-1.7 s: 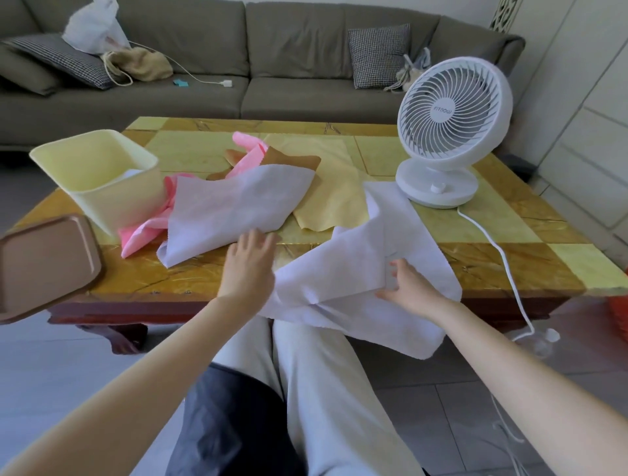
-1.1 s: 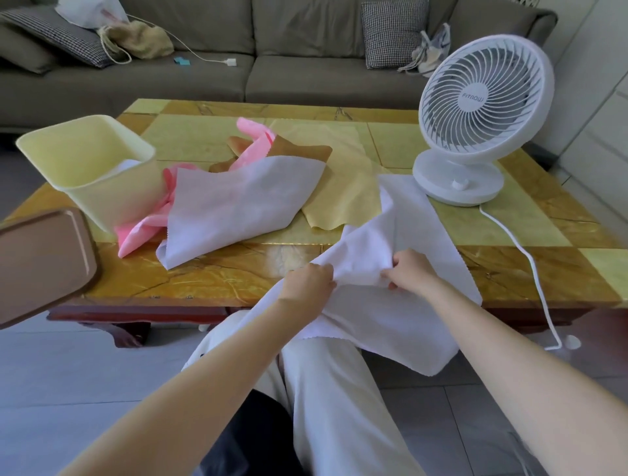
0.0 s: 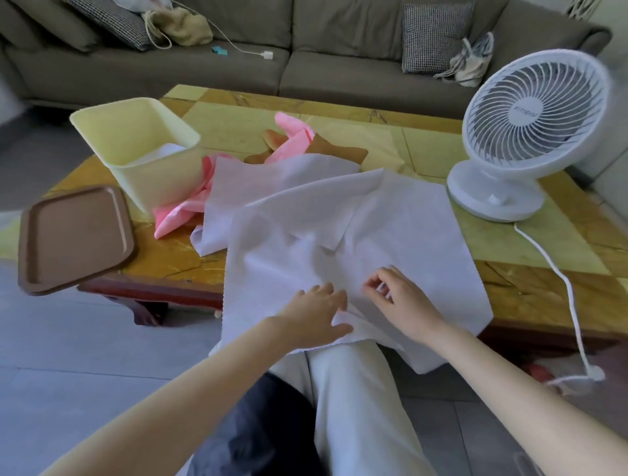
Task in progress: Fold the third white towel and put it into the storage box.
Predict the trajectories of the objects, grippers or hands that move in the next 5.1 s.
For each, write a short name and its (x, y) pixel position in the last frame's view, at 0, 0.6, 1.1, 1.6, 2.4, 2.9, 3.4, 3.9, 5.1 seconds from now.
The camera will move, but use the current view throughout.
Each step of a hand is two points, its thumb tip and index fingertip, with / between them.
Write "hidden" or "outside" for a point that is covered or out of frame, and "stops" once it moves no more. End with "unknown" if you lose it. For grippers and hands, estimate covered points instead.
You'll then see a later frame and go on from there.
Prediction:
white towel: (353, 260) (358, 271) (369, 278) (366, 269) (364, 263) (371, 248) (366, 227) (376, 252) (384, 278)
left hand: (350, 323)/(342, 303) (329, 318)/(335, 324) (332, 281)/(328, 271) (333, 263)/(328, 254) (345, 288)/(337, 279) (323, 228)/(323, 226) (336, 194)/(347, 180) (354, 291)/(365, 291) (348, 224)/(343, 217)
right hand: (363, 286)/(365, 288) (411, 347)/(414, 361) (415, 289)/(415, 293) (395, 281)/(393, 285) (401, 278)/(400, 283) (434, 239)/(428, 241) (381, 233)/(392, 200) (405, 295)/(412, 289) (428, 249)/(438, 239)

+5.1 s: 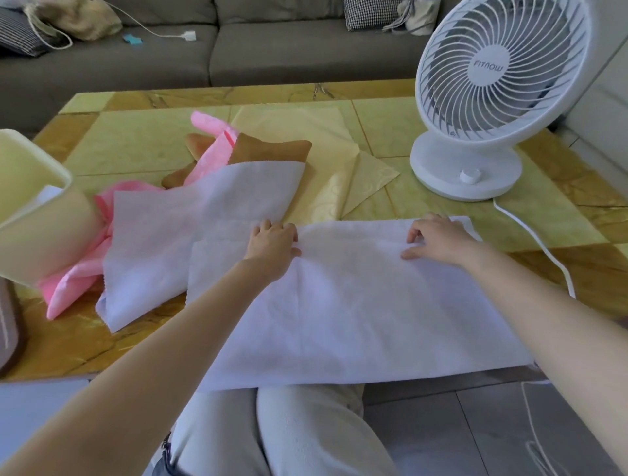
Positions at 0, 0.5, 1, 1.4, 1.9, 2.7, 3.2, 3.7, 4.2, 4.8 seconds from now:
white towel: (353, 299) (353, 293) (349, 291) (347, 291) (344, 286) (348, 294) (361, 323) (352, 293) (354, 289) (359, 288)
left hand: (299, 242)/(293, 233) (297, 214)/(294, 216) (293, 211)/(293, 214) (288, 215)/(296, 209) (318, 297)/(316, 287) (302, 345)/(310, 328) (306, 331)/(294, 345) (307, 264)/(302, 254) (309, 249)/(305, 250) (313, 252)/(310, 248)
right hand: (399, 254)/(409, 238) (409, 222)/(417, 219) (410, 215)/(416, 215) (408, 216)/(414, 209) (335, 317)/(331, 299) (400, 338)/(379, 319) (434, 337)/(441, 350) (404, 261)/(409, 263) (405, 251)/(408, 253) (409, 256)/(398, 232)

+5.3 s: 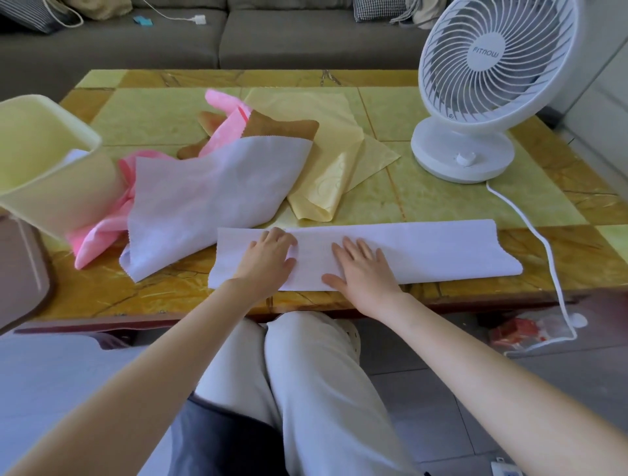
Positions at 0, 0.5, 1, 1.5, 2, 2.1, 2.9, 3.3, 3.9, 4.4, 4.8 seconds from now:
white towel: (365, 253) (363, 257) (362, 259) (403, 268) (425, 253) (418, 253) (410, 281) (408, 269) (372, 245) (391, 252) (385, 248)
left hand: (293, 252)/(296, 237) (244, 275)/(234, 254) (236, 275)/(223, 286) (346, 233)/(351, 219) (350, 257)/(351, 229) (342, 247)/(347, 219) (329, 256)/(342, 220) (325, 212)/(328, 202) (277, 248)/(282, 236) (287, 267)/(316, 236) (293, 266)/(323, 226)
right hand: (325, 271)/(335, 241) (294, 287)/(299, 258) (274, 302)/(298, 261) (332, 199)/(325, 222) (413, 196)/(401, 193) (421, 199)/(412, 191) (386, 230)/(388, 230) (378, 262)/(386, 247) (326, 205)/(321, 231) (370, 249)/(374, 255) (357, 223)/(355, 209)

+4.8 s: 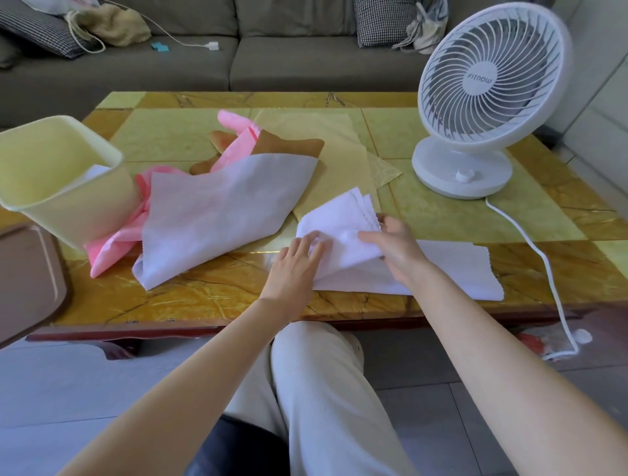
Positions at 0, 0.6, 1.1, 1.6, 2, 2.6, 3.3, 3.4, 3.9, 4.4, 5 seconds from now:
white towel: (388, 260) (396, 264) (395, 259) (373, 248) (355, 239) (353, 252) (347, 264) (345, 265) (342, 270) (322, 264) (115, 133)
left hand: (298, 277)/(328, 238) (315, 280)/(330, 258) (317, 255)/(297, 241) (339, 208)/(333, 204) (370, 265)/(363, 242) (336, 264)/(335, 244) (332, 271)/(334, 249) (333, 272)/(335, 250) (311, 283)/(306, 253) (267, 277)/(274, 259) (55, 205)/(49, 172)
right hand: (361, 235)/(358, 222) (381, 258)/(388, 266) (373, 260)/(383, 242) (348, 248)/(341, 244) (386, 237)/(382, 236) (389, 237)/(401, 243) (380, 253)/(388, 245) (378, 247)/(380, 223) (368, 270)/(391, 242) (343, 253)/(349, 251) (119, 101)/(139, 112)

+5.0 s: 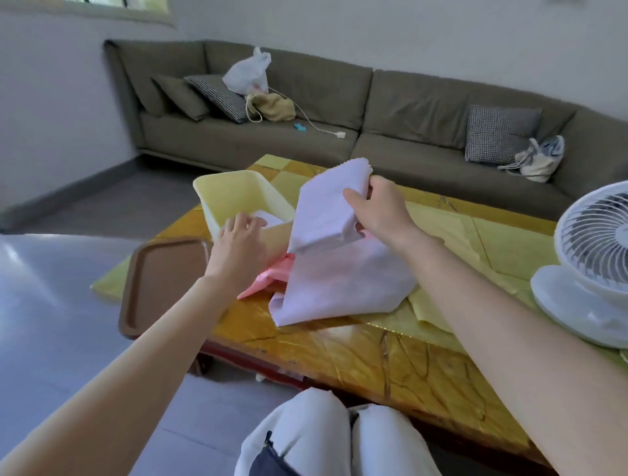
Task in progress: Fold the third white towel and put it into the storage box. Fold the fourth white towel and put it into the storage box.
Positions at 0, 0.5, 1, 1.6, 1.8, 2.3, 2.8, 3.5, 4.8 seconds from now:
white towel: (329, 206) (253, 196) (252, 214) (250, 219) stops
white towel with sheen pattern: (343, 280) (343, 280) (343, 280) (358, 272) (361, 273) (415, 302) (446, 359) (424, 360) (449, 241)
pink satin cloth: (273, 275) (273, 275) (273, 275) (273, 275) (273, 275) (338, 273) (367, 301) (354, 289) (378, 318)
brown cloth: (411, 236) (411, 236) (411, 236) (411, 236) (411, 236) (414, 247) (431, 282) (426, 282) hidden
left hand: (257, 241)/(261, 216) (236, 235)/(238, 232) (232, 233)/(236, 232) (294, 292)/(284, 294) (312, 301)/(315, 300) (364, 331)/(373, 317) (404, 377)/(414, 362) (393, 344)/(399, 340) (424, 201)/(426, 199)
right hand: (348, 190)/(354, 198) (263, 204)/(287, 196) (266, 208)/(272, 208) (314, 294)/(303, 269) (316, 299)/(298, 283) (435, 325)/(444, 337) (488, 395)/(475, 389) (466, 369)/(454, 359) outside

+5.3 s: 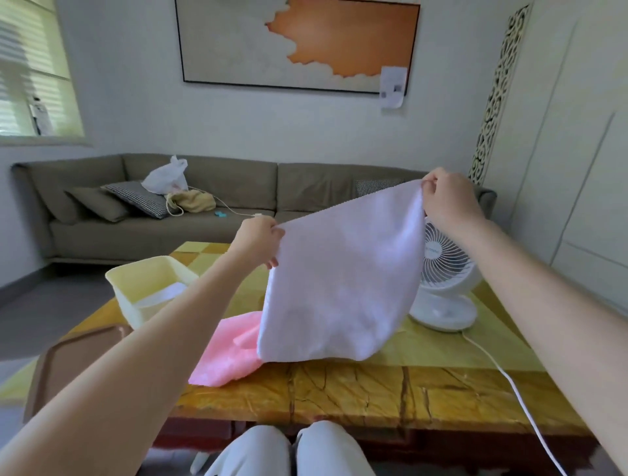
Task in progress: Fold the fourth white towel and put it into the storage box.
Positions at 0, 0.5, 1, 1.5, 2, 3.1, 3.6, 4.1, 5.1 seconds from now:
white towel with sheen pattern: (343, 275) (359, 418) (349, 448) (349, 448) (349, 448) (355, 307) (349, 283) (329, 301) (290, 388)
pink satin cloth: (231, 348) (231, 348) (231, 348) (292, 338) (293, 307) (238, 342) stops
brown cloth: hidden (355, 337) (355, 337) (354, 332) (348, 302) hidden hidden hidden (363, 340)
left hand: (274, 230)/(272, 242) (306, 386)/(298, 388) (307, 403)/(319, 368) (322, 393)/(326, 362) (325, 357)/(322, 339) (306, 273)/(311, 272) (304, 210)/(301, 213) (272, 225)/(272, 225) (223, 409)/(230, 416)
right hand: (430, 179)/(422, 185) (439, 384)/(447, 397) (360, 397)/(387, 373) (383, 380)/(371, 361) (355, 349)/(372, 333) (426, 284)/(412, 275) (436, 191)/(415, 187) (403, 218)/(389, 213) (369, 433)/(345, 423)

